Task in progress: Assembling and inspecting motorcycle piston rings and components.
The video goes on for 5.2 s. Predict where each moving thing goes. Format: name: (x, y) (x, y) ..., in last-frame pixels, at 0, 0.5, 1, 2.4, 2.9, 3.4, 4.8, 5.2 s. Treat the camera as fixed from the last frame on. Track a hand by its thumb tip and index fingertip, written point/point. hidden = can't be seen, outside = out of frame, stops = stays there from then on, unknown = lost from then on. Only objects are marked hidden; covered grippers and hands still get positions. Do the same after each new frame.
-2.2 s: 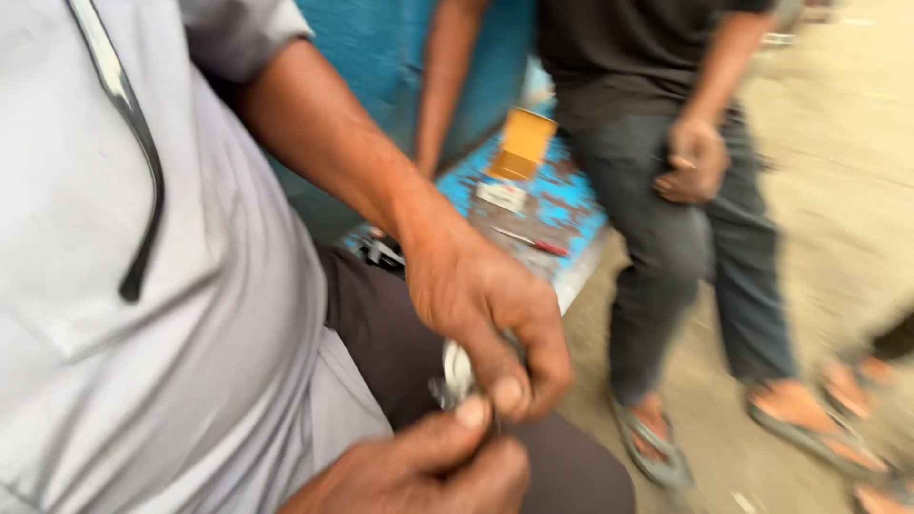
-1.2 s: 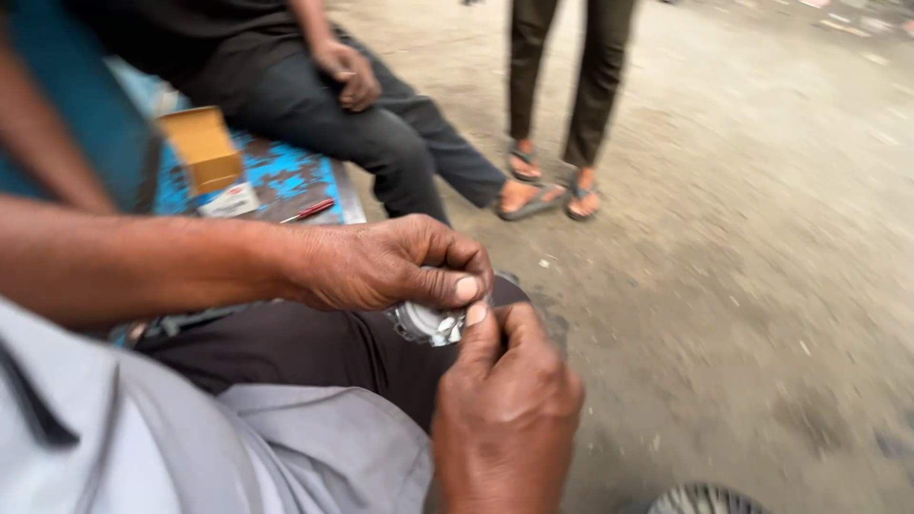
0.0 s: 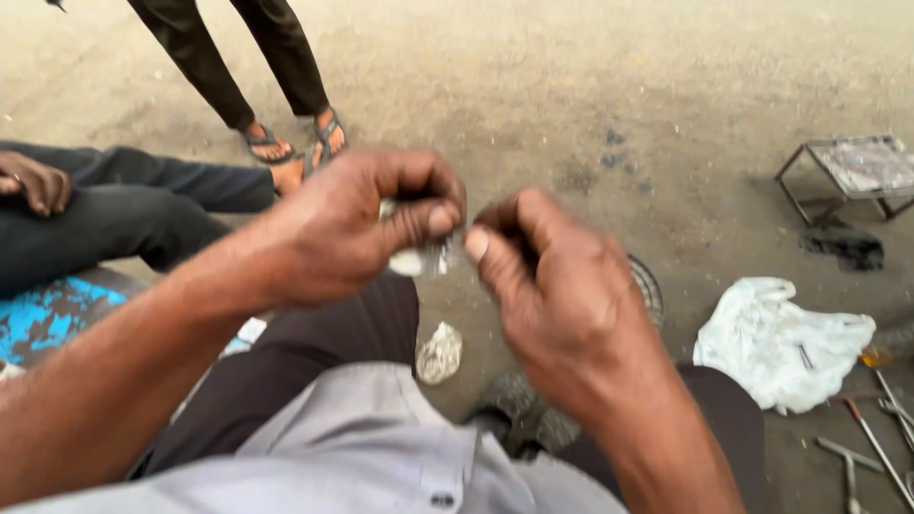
silver piston: (407, 257) (423, 256) (415, 244) (447, 257) (457, 258) (467, 275) (467, 275) (473, 299)
small clear plastic packet: (446, 253) (462, 221) (461, 159) (488, 206) (502, 201) (507, 207) (541, 245) (523, 258)
left hand: (460, 215)/(454, 216) (479, 198)/(477, 227) (443, 153)/(460, 183) (486, 214)/(491, 215) (495, 211)/(506, 212) (499, 222)/(510, 227) (514, 251)/(517, 249) (499, 245)/(504, 249)
right hand: (481, 235)/(486, 248) (472, 216)/(489, 234) (447, 211)/(455, 212) (489, 235)/(493, 242) (507, 242)/(505, 250) (517, 245)/(515, 260) (527, 281)/(534, 274) (570, 261)/(569, 266)

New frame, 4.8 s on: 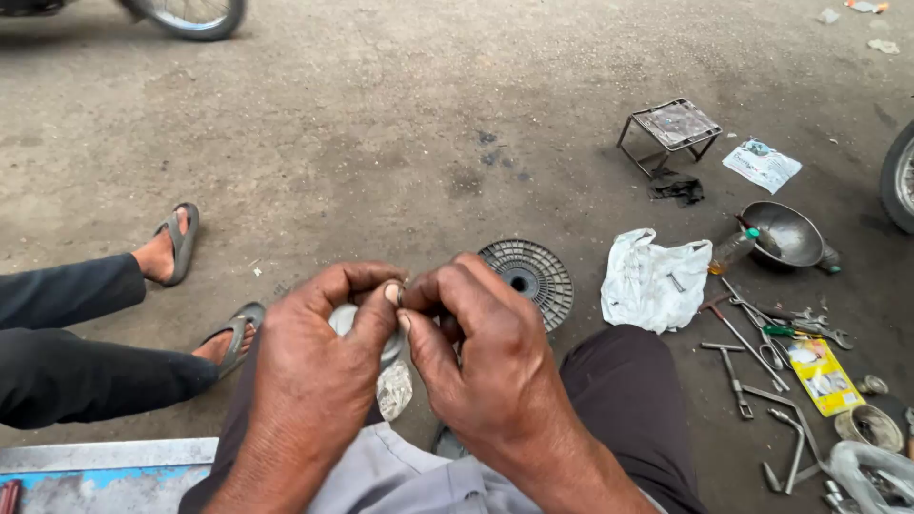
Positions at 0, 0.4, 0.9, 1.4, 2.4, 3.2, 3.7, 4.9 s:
silver piston: (354, 327) (368, 348) hidden hidden (326, 380) (335, 379) hidden (339, 276)
small clear plastic packet: (401, 290) (395, 301) hidden hidden hidden outside stops
wire circlip: hidden (425, 276) (408, 324) (396, 324) (378, 333) (379, 330) (417, 324) (419, 289)
left hand: (391, 289)/(395, 284) (375, 289)/(383, 288) outside outside (375, 352)/(378, 351) (375, 340)/(376, 334) (210, 356)/(202, 358) (287, 251)/(338, 237)
right hand: (409, 317)/(414, 307) (442, 283)/(442, 288) (423, 322)/(430, 319) (409, 326)/(403, 316) (391, 337)/(386, 334) (390, 335)/(391, 333) (429, 323)/(419, 314) (425, 294)/(428, 287)

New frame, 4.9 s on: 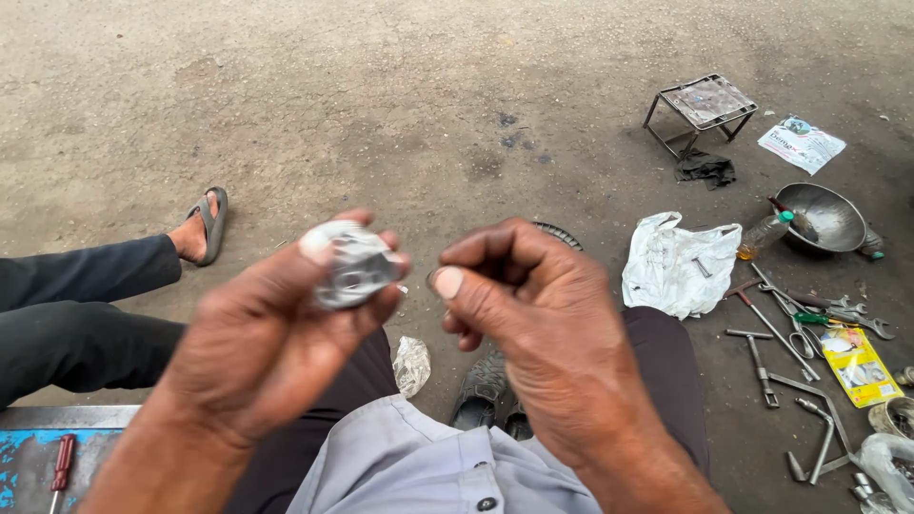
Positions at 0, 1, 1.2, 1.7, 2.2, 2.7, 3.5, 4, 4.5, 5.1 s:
silver piston: (354, 266) (393, 275) (388, 283) (389, 288) (395, 297) (397, 295) (388, 291) (394, 296) (410, 300) (418, 307)
wire circlip: (433, 281) (426, 283) (420, 286) (410, 289) (420, 301) (424, 300) (420, 305) (419, 310) (421, 311) (426, 313)
left hand: (302, 242)/(354, 227) (403, 302)/(379, 244) (395, 321)/(368, 257) (418, 333)/(394, 239) (432, 345)/(395, 247) (437, 345)/(397, 250) (424, 335)/(385, 248) (419, 327)/(398, 251) (408, 318)/(419, 263) (432, 343)/(427, 266)
right hand: (438, 286)/(442, 278) (435, 279)/(437, 276) (431, 278)/(436, 276) (422, 289)/(428, 291) (430, 300)/(438, 304) (439, 297)/(449, 305) (426, 299)/(422, 291) (426, 314)/(428, 299) (430, 316)/(432, 306) (432, 313)/(449, 321)

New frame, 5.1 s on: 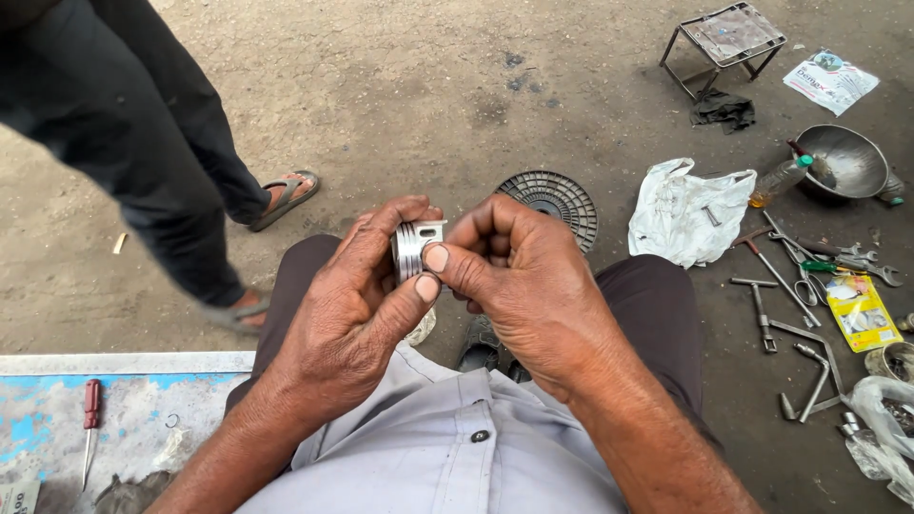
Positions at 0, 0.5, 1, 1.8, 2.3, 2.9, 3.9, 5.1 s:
silver piston: (417, 247) (411, 260) (389, 257) (403, 253) (399, 247) (402, 249) (399, 252) (383, 259)
wire circlip: (426, 254) (423, 263) (429, 245) (423, 252) (420, 252) (423, 252) (425, 257) (404, 267)
left hand: (432, 285)/(426, 204) (437, 293)/(422, 231) (423, 286)/(386, 216) (424, 285)/(399, 206) (425, 276)/(407, 203) (424, 278)/(402, 205) (421, 284)/(406, 210) (411, 282)/(381, 223)
right hand: (432, 254)/(450, 262) (431, 255)/(432, 254) (443, 241)/(428, 233) (430, 248)/(415, 242) (432, 249)/(424, 244) (436, 246)/(437, 244) (438, 256)/(445, 245) (417, 264)/(409, 248)

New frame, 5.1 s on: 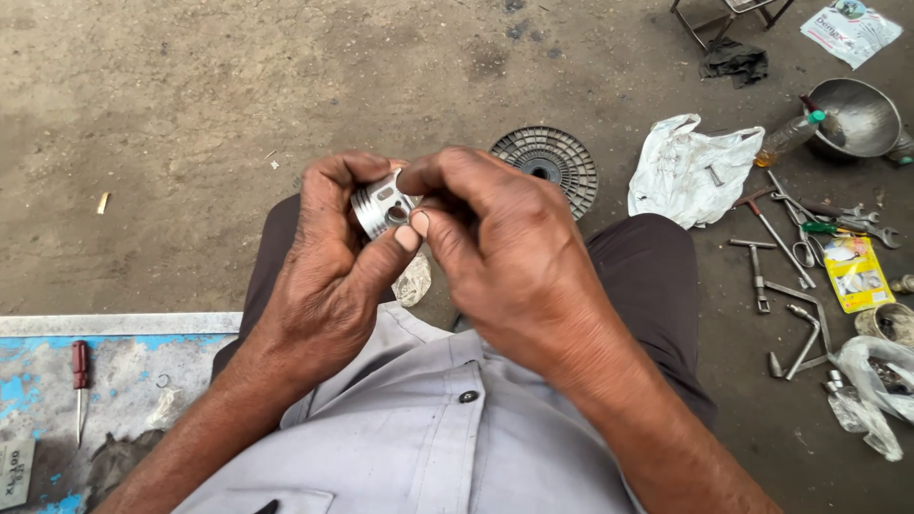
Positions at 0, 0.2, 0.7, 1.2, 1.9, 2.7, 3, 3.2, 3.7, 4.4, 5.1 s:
silver piston: (383, 206) (389, 230) (411, 237) (417, 242) (368, 263) (99, 386) (93, 374) (89, 372) (109, 283) (402, 166) (432, 250)
wire circlip: (406, 214) (406, 237) (417, 240) (420, 241) hidden hidden hidden hidden hidden (405, 166) (429, 250)
red-handled screwdriver: (80, 388) (80, 388) (80, 388) (80, 388) (80, 388) (80, 388) (79, 404) (85, 382) (127, 238) (645, 148) (525, 241)
left hand: (414, 231)/(380, 166) (407, 251)/(394, 198) (415, 249)/(430, 197) (419, 247)/(443, 213) (347, 256)/(391, 221) (88, 354)/(108, 352) (102, 346)/(110, 361) (95, 347)/(103, 362) (99, 263)/(124, 246) (406, 189)/(453, 121) (400, 256)/(457, 185)
right hand: (420, 211)/(411, 194) (425, 238)/(415, 219) (434, 242)/(440, 220) (436, 242)/(432, 193) (375, 257)/(387, 189) (350, 316)/(355, 295) (378, 326)/(381, 303) (392, 329)/(397, 308) (353, 305)/(356, 256) (599, 209)/(595, 172) (484, 278)/(501, 190)

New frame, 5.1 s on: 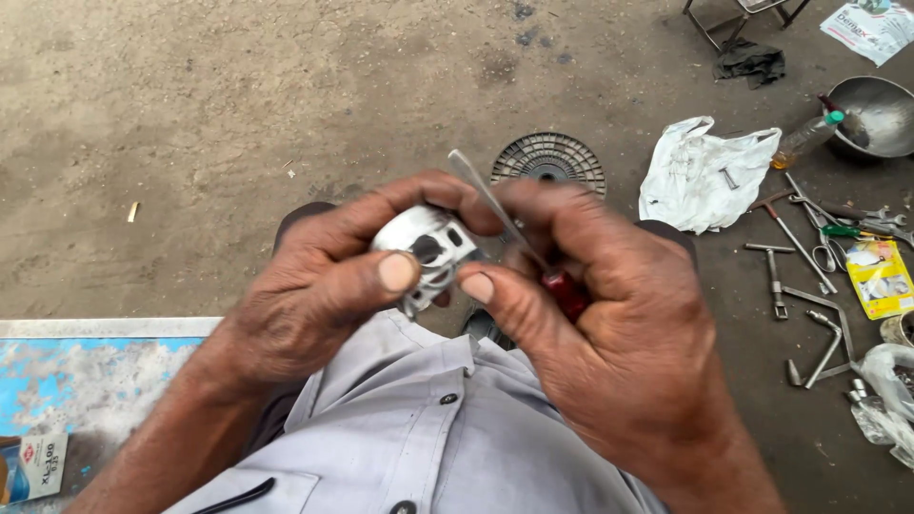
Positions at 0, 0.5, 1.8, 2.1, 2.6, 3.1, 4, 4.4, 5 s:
silver piston: (427, 253) (430, 229) (411, 227) (412, 227) (409, 227) (405, 228) (411, 245) (395, 245) (408, 235)
wire circlip: (424, 253) (445, 237) (409, 227) (410, 227) (407, 224) (405, 225) (421, 252) (394, 238) (419, 243)
red-handled screwdriver: (528, 248) (530, 216) (479, 248) (476, 247) (464, 244) (463, 219) (539, 245) (476, 227) (503, 246)
left hand: (395, 257)/(453, 191) (431, 263)/(480, 183) (380, 241)/(446, 166) (387, 246)/(449, 172) (393, 237)/(447, 176) (398, 245)/(446, 194) (419, 269)/(459, 206) (377, 241)/(436, 210) (426, 256)/(416, 205)
right hand: (476, 280)/(493, 196) (466, 253)/(475, 236) (463, 269)/(472, 238) (463, 263)/(475, 242) (451, 255)/(468, 248) (459, 232)/(475, 248) (435, 264)/(456, 260) (435, 265)/(433, 244) (438, 254)/(441, 262)

